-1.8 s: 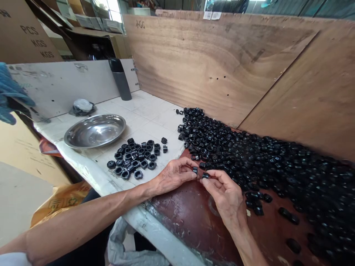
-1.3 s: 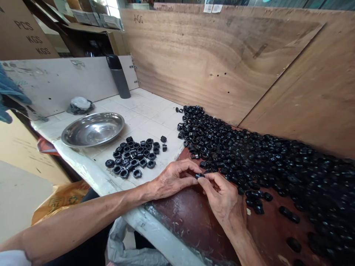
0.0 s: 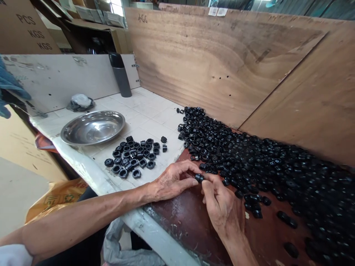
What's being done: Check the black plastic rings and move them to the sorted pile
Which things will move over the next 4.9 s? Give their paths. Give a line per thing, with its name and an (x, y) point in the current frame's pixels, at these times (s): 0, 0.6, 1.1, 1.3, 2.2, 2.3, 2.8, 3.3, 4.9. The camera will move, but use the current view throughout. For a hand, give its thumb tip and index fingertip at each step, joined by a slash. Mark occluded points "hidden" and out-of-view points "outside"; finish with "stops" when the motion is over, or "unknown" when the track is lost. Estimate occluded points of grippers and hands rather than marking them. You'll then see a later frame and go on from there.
black plastic ring: (199, 178) (200, 180) (200, 180) (200, 178) (192, 187) (191, 190) (192, 182) (194, 175) hidden
left hand: (201, 181)/(203, 175) (201, 183)/(203, 177) (203, 184)/(203, 178) (202, 182)/(202, 176) (189, 190)/(194, 188) (185, 190)/(193, 189) (202, 170)/(204, 167) (192, 181)/(199, 171) (159, 166)/(157, 166)
right hand: (205, 180)/(202, 190) (205, 179)/(203, 187) (204, 179)/(201, 186) (202, 181)/(202, 180) (193, 185)/(192, 187) (193, 184)/(192, 188) (209, 181)/(206, 179) (208, 183)/(207, 179) (209, 184)/(211, 185)

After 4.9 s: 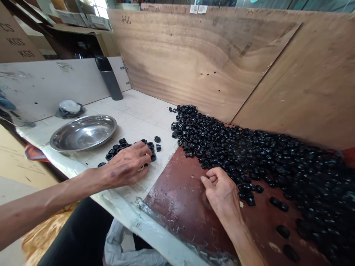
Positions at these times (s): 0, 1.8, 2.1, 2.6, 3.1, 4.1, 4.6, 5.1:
black plastic ring: hidden (191, 166) (190, 166) (190, 165) (189, 165) (160, 166) (147, 166) (147, 166)
black plastic ring: hidden hidden hidden hidden hidden (193, 186) (196, 180) (199, 173)
left hand: (152, 165)/(150, 165) (195, 172)/(196, 167) (194, 171)/(196, 167) (195, 171)/(195, 166) (195, 171)/(194, 165) (158, 170)/(159, 174) (191, 158)/(192, 161) (187, 176)/(195, 169)
right hand: (202, 178)/(205, 179) (199, 175)/(202, 165) (198, 177)/(197, 169) (196, 175)/(195, 181) (195, 175)/(197, 179) (190, 187)/(192, 183) (201, 174)/(202, 175) (199, 172)/(200, 163)

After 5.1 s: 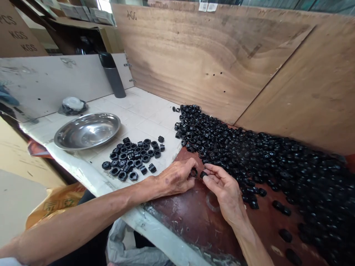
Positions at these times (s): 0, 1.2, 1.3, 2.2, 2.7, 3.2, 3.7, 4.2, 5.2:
black plastic ring: (204, 175) (201, 174) (201, 174) (201, 175) (201, 175) (199, 172) (200, 173) (179, 174) (143, 178)
left hand: (191, 178)/(200, 171) (203, 178)/(203, 169) (202, 178)/(202, 170) (202, 181)/(202, 173) (202, 181)/(202, 173) (202, 177)/(201, 169) (203, 177)/(202, 171) (191, 189)/(200, 188) (196, 170)/(200, 161)
right hand: (204, 174)/(205, 165) (203, 177)/(204, 173) (202, 177)/(204, 173) (204, 179)/(205, 174) (203, 178)/(202, 174) (205, 178)/(205, 190) (203, 177)/(203, 178) (196, 180)/(198, 192) (210, 178)/(210, 176)

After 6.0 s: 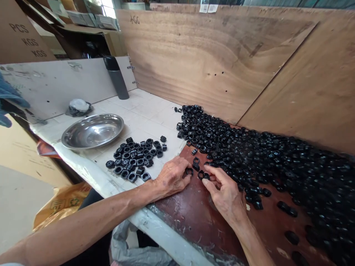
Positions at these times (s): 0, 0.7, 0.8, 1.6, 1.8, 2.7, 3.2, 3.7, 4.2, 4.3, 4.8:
black plastic ring: (206, 176) (200, 175) (201, 176) (202, 179) (200, 175) (200, 175) (191, 182) (188, 189) (170, 179) (167, 177) (151, 169)
left hand: (189, 173)/(192, 168) (198, 180)/(200, 172) (198, 181)/(202, 172) (201, 185)/(203, 177) (201, 181)/(202, 172) (198, 183)/(203, 179) (192, 188)/(193, 179) (185, 193)/(190, 186) (164, 175)/(164, 177) (172, 169)/(169, 171) (192, 166)/(192, 168)
right hand: (206, 178)/(204, 169) (203, 178)/(202, 175) (203, 178)/(204, 171) (207, 176)/(205, 184) (204, 179)/(202, 175) (201, 175)/(202, 190) (192, 182)/(193, 187) (192, 183)/(191, 192) (200, 181)/(202, 183) (204, 180)/(205, 174) (219, 175)/(220, 173)

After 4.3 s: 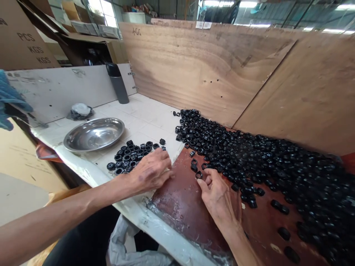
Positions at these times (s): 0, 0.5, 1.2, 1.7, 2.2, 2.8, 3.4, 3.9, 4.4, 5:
black plastic ring: (165, 177) (151, 170) stops
black plastic ring: hidden hidden hidden hidden (224, 171) (213, 182) (200, 171) (206, 170) (199, 170) (199, 173)
left hand: (171, 169)/(168, 171) (189, 166)/(190, 169) (196, 178)/(195, 165) (195, 182)/(194, 171) (194, 181)/(194, 172) (193, 176)/(197, 168) (194, 178)/(198, 169) (195, 177)/(198, 169) (195, 176)/(199, 168) (198, 178)/(201, 171)
right hand: (201, 179)/(202, 174) (215, 175)/(216, 172) (219, 160)/(229, 155) (220, 199)/(238, 186) (218, 167)/(223, 166) (213, 184)/(211, 182) (203, 175)/(205, 175) (204, 173)/(207, 167) (201, 175)/(202, 172) (204, 175)/(202, 182)

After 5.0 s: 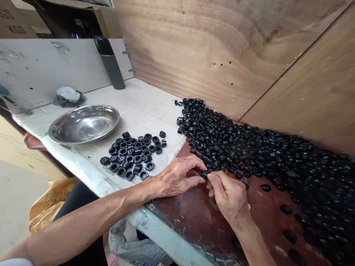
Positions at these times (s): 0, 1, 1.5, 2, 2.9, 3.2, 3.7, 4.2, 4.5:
black plastic ring: (205, 174) (204, 172) (162, 169) (157, 168) stops
black plastic ring: hidden hidden hidden (203, 179) (207, 169) stops
left hand: (204, 180)/(207, 172) (203, 177)/(205, 171) (170, 171)/(166, 170) (195, 172)/(198, 171) (208, 173)/(206, 166) (209, 173)/(208, 166) (208, 174)/(208, 167) (209, 174)/(208, 167) (206, 174)/(208, 167)
right hand: (210, 176)/(206, 183) (208, 175)/(205, 174) (210, 175)/(212, 176) (204, 180)/(203, 179) (209, 173)/(208, 167) (208, 173)/(208, 171) (210, 173)/(208, 170) (210, 174)/(208, 170) (209, 173)/(215, 162)

